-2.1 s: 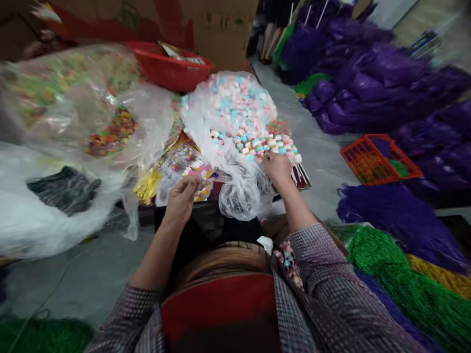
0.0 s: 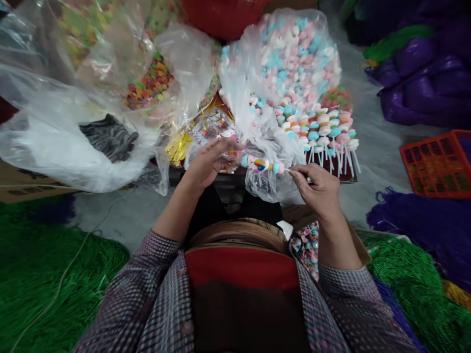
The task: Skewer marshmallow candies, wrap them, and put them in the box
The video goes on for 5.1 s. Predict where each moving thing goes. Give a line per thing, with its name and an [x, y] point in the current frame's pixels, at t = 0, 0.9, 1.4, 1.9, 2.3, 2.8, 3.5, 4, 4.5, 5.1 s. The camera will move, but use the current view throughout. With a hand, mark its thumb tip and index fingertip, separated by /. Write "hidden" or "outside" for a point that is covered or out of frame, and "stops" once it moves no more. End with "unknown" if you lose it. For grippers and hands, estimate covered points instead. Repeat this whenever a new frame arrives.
marshmallow candy skewer: [263, 164] [247, 152] [237, 153] [241, 146] [244, 143] [239, 146] [237, 136] [270, 149] [202, 128] [165, 130]
clear printed candy wrapper: [239, 159] [240, 146] [233, 149] [239, 143] [241, 139] [236, 141] [237, 136] [270, 149] [202, 128] [165, 128]
left hand: [227, 136]/[236, 146] [256, 150]/[255, 151] [244, 131]/[246, 143] [257, 157]/[255, 160] [254, 162]/[246, 171] [231, 143]/[242, 150] [252, 160]/[246, 178] [256, 163]/[248, 170] [200, 143]/[203, 157] [175, 138]/[184, 153]
right hand: [290, 170]/[287, 173] [268, 173]/[263, 176] [251, 174]/[251, 177] [250, 174]/[245, 178] [257, 171]/[251, 170] [253, 172]/[246, 159] [268, 162]/[259, 159] [249, 153]/[254, 147] [208, 129]/[209, 133] [206, 123]/[208, 127]

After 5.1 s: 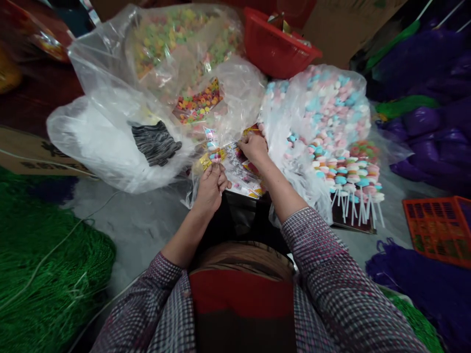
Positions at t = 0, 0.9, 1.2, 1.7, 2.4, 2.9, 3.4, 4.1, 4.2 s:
marshmallow candy skewer: [212, 146] [265, 156] [270, 162] [270, 160] [292, 178] [281, 157] [291, 160] [276, 207] [270, 214]
clear printed candy wrapper: [212, 144] [266, 154] [272, 160] [271, 158] [294, 177] [282, 155] [292, 158] [275, 210] [270, 216]
gold twist tie: [240, 143] [253, 170] [259, 174] [261, 176] [271, 196] [269, 176] [271, 176] [275, 185] [278, 187]
right hand: [240, 142]/[240, 146] [257, 178]/[254, 180] [262, 178]/[257, 181] [264, 179]/[262, 183] [274, 192]/[268, 186] [271, 176]/[267, 181] [274, 181]/[274, 188] [276, 189]/[277, 195] [279, 186]/[279, 191]

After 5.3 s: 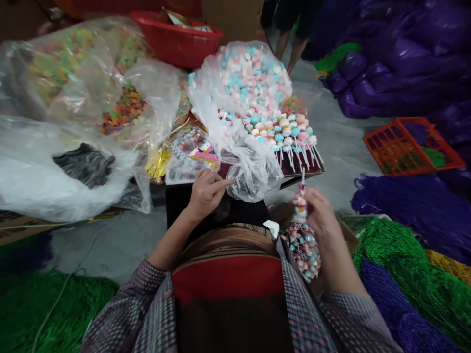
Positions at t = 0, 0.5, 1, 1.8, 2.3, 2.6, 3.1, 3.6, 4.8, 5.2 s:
clear printed candy wrapper: hidden hidden hidden [216, 154] [218, 164] [221, 166] [223, 170] [222, 167] [219, 172] [219, 155]
marshmallow candy skewer: hidden hidden hidden hidden hidden hidden hidden [289, 125] [275, 123] [281, 110]
left hand: [224, 182]/[235, 183] [194, 146]/[198, 148] [196, 138]/[199, 140] [210, 159]/[203, 164] [222, 168]/[221, 158] [217, 166]/[214, 170] [217, 169]/[214, 177] [206, 160]/[205, 175] [208, 170]/[214, 170] [208, 147]/[217, 149]
right hand: [300, 193]/[302, 197] [304, 203]/[301, 198] [289, 203]/[283, 199] [220, 152]/[227, 163] [224, 155]/[229, 161] [227, 157]/[231, 162] [230, 156]/[236, 173] [247, 145]/[252, 163] [281, 140]/[281, 144] [279, 131]/[283, 138]

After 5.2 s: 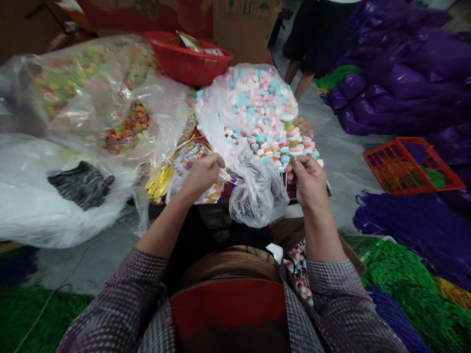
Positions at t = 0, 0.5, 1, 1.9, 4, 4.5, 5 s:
clear printed candy wrapper: [224, 176] [229, 143] [232, 139] [229, 183] [225, 191] [226, 187] [218, 183]
marshmallow candy skewer: [294, 140] [315, 144] [301, 142] [250, 172] [250, 169] [248, 164] [255, 192]
white marshmallow: hidden hidden hidden [230, 163] [250, 146] [247, 143] [244, 178]
left hand: [214, 168]/[223, 170] [228, 131]/[226, 134] [229, 130]/[228, 130] [229, 161]/[230, 158] [222, 176]/[220, 174] [217, 177]/[216, 184] [212, 172]/[211, 181]
right hand: [290, 158]/[293, 163] [307, 166]/[308, 172] [295, 164]/[296, 170] [270, 186]/[262, 182] [235, 185]/[234, 190] [247, 182]/[245, 190] [268, 208]/[265, 213]

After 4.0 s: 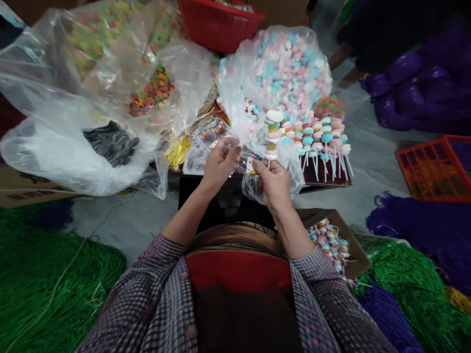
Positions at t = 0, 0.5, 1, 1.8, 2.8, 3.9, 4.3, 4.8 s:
clear printed candy wrapper: [241, 162] [243, 158] [235, 155] [237, 162] [239, 160] [248, 162] [252, 171] [254, 166]
marshmallow candy skewer: [273, 136] [272, 131] [274, 163] [274, 171] [273, 170] [269, 137] [247, 144] [262, 138]
white marshmallow: [274, 116] [271, 111] [262, 151] [260, 164] [259, 162] [266, 119] [239, 128] [258, 120]
left hand: [241, 146]/[238, 145] [235, 147]/[233, 156] [230, 142]/[228, 153] [235, 147]/[232, 157] [236, 144]/[231, 155] [239, 147]/[239, 157] [250, 158]/[248, 165] [241, 155]/[235, 171]
right hand: [253, 156]/[250, 163] [266, 152]/[261, 165] [283, 183]/[279, 188] [292, 180]/[285, 179] [292, 179]/[289, 181] [263, 161]/[269, 164] [248, 168]/[253, 170] [251, 161]/[256, 165]

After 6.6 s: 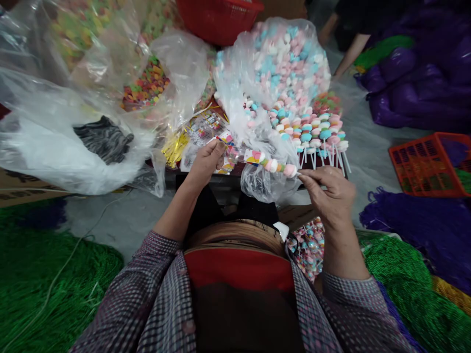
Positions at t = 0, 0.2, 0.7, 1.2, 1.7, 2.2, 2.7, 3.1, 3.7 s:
clear printed candy wrapper: [239, 153] [241, 154] [240, 150] [240, 157] [232, 149] [234, 140] [231, 128] [230, 132] [223, 136]
marshmallow candy skewer: [274, 166] [273, 164] [270, 163] [265, 167] [255, 160] [246, 154] [239, 143] [235, 139] [227, 142]
white marshmallow: [259, 159] [258, 158] [256, 155] [248, 162] [240, 152] [236, 138] [228, 129] [225, 124] [219, 125]
left hand: [228, 141]/[220, 156] [228, 143]/[221, 157] [226, 140]/[219, 156] [229, 149]/[230, 153] [200, 130]/[232, 133] [246, 137]/[252, 145] [240, 145]/[243, 140] [251, 138]/[250, 154] [236, 130]/[245, 138]
right hand: [297, 174]/[294, 173] [296, 176]/[292, 176] [289, 176]/[289, 179] [287, 176]/[285, 181] [273, 178]/[272, 178] [257, 176]/[252, 179] [253, 175]/[246, 175] [251, 172]/[243, 177] [248, 173]/[243, 183]

